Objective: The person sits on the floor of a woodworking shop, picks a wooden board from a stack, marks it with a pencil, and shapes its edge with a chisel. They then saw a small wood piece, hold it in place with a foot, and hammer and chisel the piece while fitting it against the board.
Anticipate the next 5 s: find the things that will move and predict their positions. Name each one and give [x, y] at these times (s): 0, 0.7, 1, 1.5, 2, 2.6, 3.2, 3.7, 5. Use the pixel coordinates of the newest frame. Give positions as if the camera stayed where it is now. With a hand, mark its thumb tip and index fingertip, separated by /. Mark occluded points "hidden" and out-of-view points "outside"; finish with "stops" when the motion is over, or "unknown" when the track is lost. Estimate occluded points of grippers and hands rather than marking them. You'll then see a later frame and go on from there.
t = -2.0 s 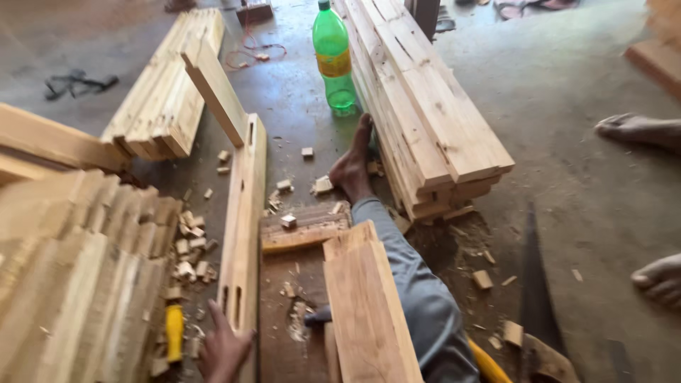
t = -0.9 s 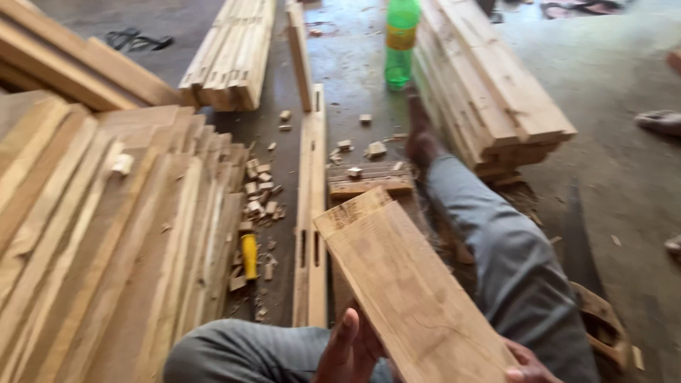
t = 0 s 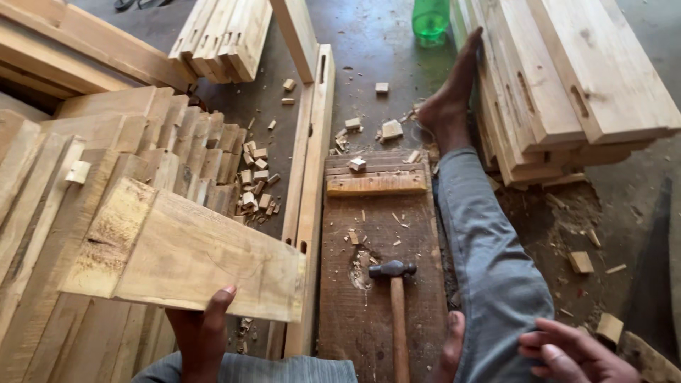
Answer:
short wide wooden board with tenon ends: [186, 253] [247, 245] [226, 224] [229, 223] [227, 222] [230, 231] [224, 237] [225, 238] [220, 242]
red pencil: hidden outside outside [673, 373] [576, 294] [398, 337] [403, 328] [348, 324] [348, 325]
left hand: [228, 290]/[208, 272] [236, 254]/[220, 241] [260, 263]/[244, 250] [262, 258]/[255, 252] [263, 262]/[248, 246] [266, 266]/[242, 249] [266, 272]/[240, 254] [266, 274]/[242, 259] [263, 276]/[233, 258]
right hand: [441, 106]/[452, 70] [453, 71]/[478, 34] [450, 74]/[474, 38] [449, 73]/[475, 33] [445, 88]/[474, 34] [445, 81]/[471, 39] [375, 303]/[363, 300] [323, 295]/[320, 289] [322, 294]/[317, 289]

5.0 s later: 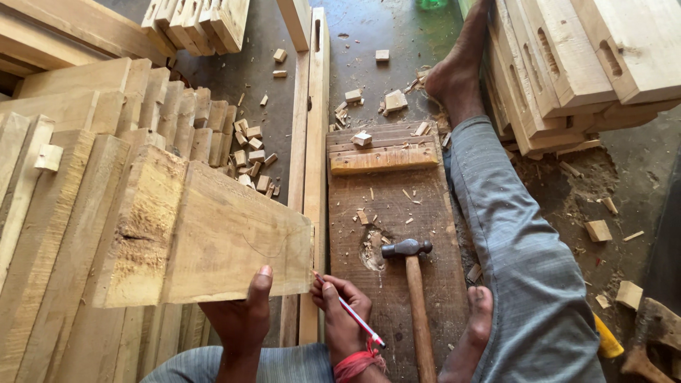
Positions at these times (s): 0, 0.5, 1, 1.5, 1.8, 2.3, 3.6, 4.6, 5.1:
short wide wooden board with tenon ends: [213, 236] [200, 233] [297, 255] [280, 261] [177, 237] [184, 232] [189, 217] stops
red pencil: [350, 310] [368, 309] [441, 292] [430, 315] [419, 348] [409, 344] [362, 311] [332, 301] [332, 299]
left hand: [265, 271]/[229, 253] [251, 273]/[216, 258] [223, 267]/[206, 246] [278, 262]/[256, 233] [204, 258]/[204, 264] [205, 256]/[208, 273] [207, 234]/[211, 246] [213, 235]/[213, 247] [215, 236]/[218, 254]
right hand: [327, 283]/[321, 278] [347, 271]/[334, 269] [384, 257]/[369, 248] [356, 277]/[337, 265] [370, 320]/[360, 314] [365, 326]/[360, 318] [337, 280]/[324, 275] [304, 279]/[301, 272] [305, 278]/[300, 272]

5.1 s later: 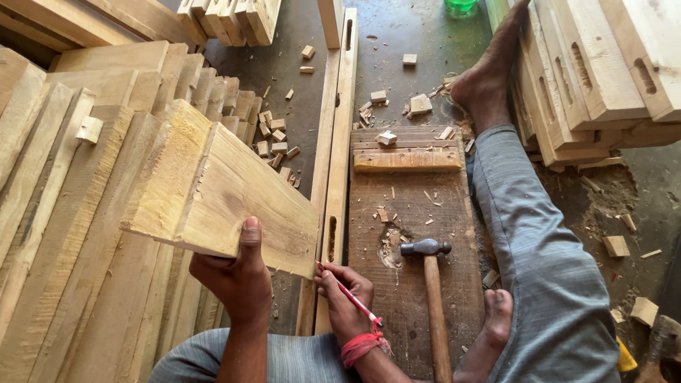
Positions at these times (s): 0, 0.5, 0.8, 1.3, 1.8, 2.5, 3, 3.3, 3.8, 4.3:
short wide wooden board with tenon ends: [230, 196] [232, 196] [229, 197] [242, 205] [372, 240] [384, 244] [396, 258] [400, 253] [419, 258] [423, 258]
red pencil: [350, 295] [350, 292] [359, 289] [594, 342] [625, 341] [670, 339] outside outside outside outside
wide chisel with yellow handle: [626, 357] [626, 357] [626, 357] [626, 357] [593, 313] [634, 323] [454, 381] outside outside outside
left hand: [252, 220]/[252, 238] [255, 220]/[254, 234] [259, 223]/[254, 229] [274, 241]/[249, 216] [337, 233]/[343, 242] [380, 283]/[385, 285] [367, 302]/[402, 299] [412, 304]/[401, 289] [401, 303]/[416, 296] [424, 335]/[429, 305]
right hand: [325, 272]/[320, 265] [326, 270]/[320, 266] [339, 266]/[331, 266] [549, 326]/[534, 313] [602, 328]/[612, 313] [483, 69]/[511, 7] [484, 70]/[512, 11] [487, 66]/[513, 9] [477, 153]/[493, 106] outside

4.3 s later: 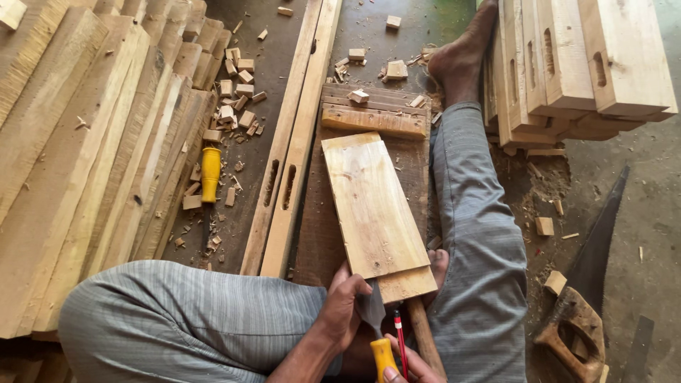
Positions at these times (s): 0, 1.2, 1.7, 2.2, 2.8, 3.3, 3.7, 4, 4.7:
short wide wooden board with tenon ends: [376, 215] [376, 217] [377, 216] [377, 217] [376, 217] [371, 212] [378, 267] [381, 230] [368, 215]
red pencil: [401, 343] [437, 338] [424, 326] [423, 324] [436, 337] [390, 323] [497, 295] [489, 287] [443, 269]
wide chisel with yellow handle: [378, 332] [377, 332] [377, 332] [377, 332] [377, 332] [378, 334] [486, 290] [476, 267] [423, 278]
left hand: [366, 284]/[374, 259] [368, 286]/[374, 261] [368, 286]/[376, 260] [369, 286]/[375, 260] [369, 287]/[374, 260] [356, 260]/[366, 251] [319, 317]/[342, 298] [290, 255]/[309, 255] [360, 247]/[367, 244]
right hand: [388, 364]/[390, 337] [420, 320]/[420, 309] [404, 308]/[402, 295] [402, 307]/[399, 294] [404, 313]/[401, 303] [409, 209]/[414, 188] [420, 230]/[427, 195] [437, 290]/[440, 272] [429, 260]/[413, 260]

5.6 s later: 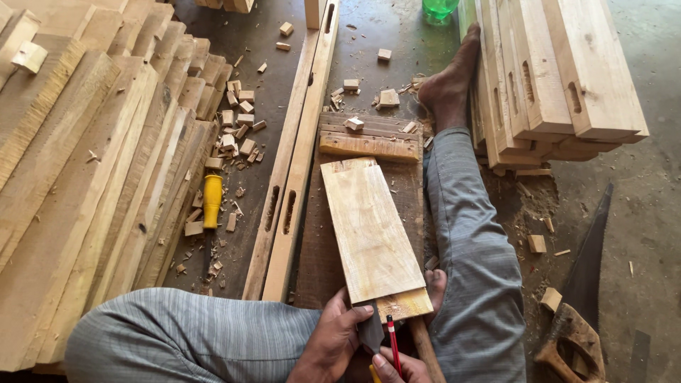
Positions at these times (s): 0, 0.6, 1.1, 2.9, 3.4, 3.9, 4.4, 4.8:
short wide wooden board with tenon ends: [372, 237] [372, 239] [372, 237] [370, 236] [386, 237] [397, 227] [373, 172] [336, 157]
red pencil: [394, 344] [404, 344] [417, 344] [586, 366] hidden hidden hidden hidden
wide chisel with yellow handle: [373, 347] [374, 354] [374, 354] [368, 346] [426, 352] hidden hidden hidden
left hand: [370, 308]/[366, 286] [368, 306]/[365, 288] [368, 303]/[368, 284] [363, 300]/[364, 280] [376, 305]/[377, 282] [393, 253]/[382, 213] [395, 183]/[381, 159] [378, 156]/[379, 146]
right hand: [377, 359]/[370, 350] [410, 352]/[405, 339] [398, 327]/[394, 311] [453, 100]/[473, 68] [457, 68]/[487, 18] [443, 81]/[476, 33] [496, 283]/[530, 263] [524, 287]/[565, 258]

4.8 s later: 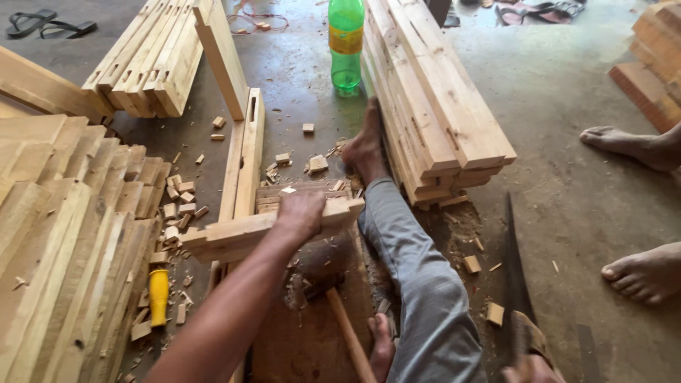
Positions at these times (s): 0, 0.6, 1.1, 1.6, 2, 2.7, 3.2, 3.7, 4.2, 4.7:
short wide wooden board with tenon ends: [275, 227] [318, 212] [313, 214] stops
hand saw with wooden handle: [517, 298] outside [506, 241] [443, 275] [398, 256] [394, 258] [395, 233] [408, 274] [390, 202] [402, 276]
left hand: [313, 218]/[312, 209] [358, 221]/[360, 199] [356, 225]/[354, 205] [349, 206]/[345, 195] [355, 214]/[370, 181] [346, 200]/[379, 191] [348, 205]/[379, 191] [352, 215]/[365, 187] [361, 216]/[345, 186] [360, 215]/[342, 194]
right hand: [465, 308]/[491, 273] [383, 163]/[389, 104] [406, 191]/[418, 139] [447, 213]/[464, 185] [442, 193]/[451, 179] [456, 189]/[455, 184] [411, 249]/[424, 221] [421, 226]/[435, 197] [394, 263]/[409, 229] [423, 198]/[435, 180]

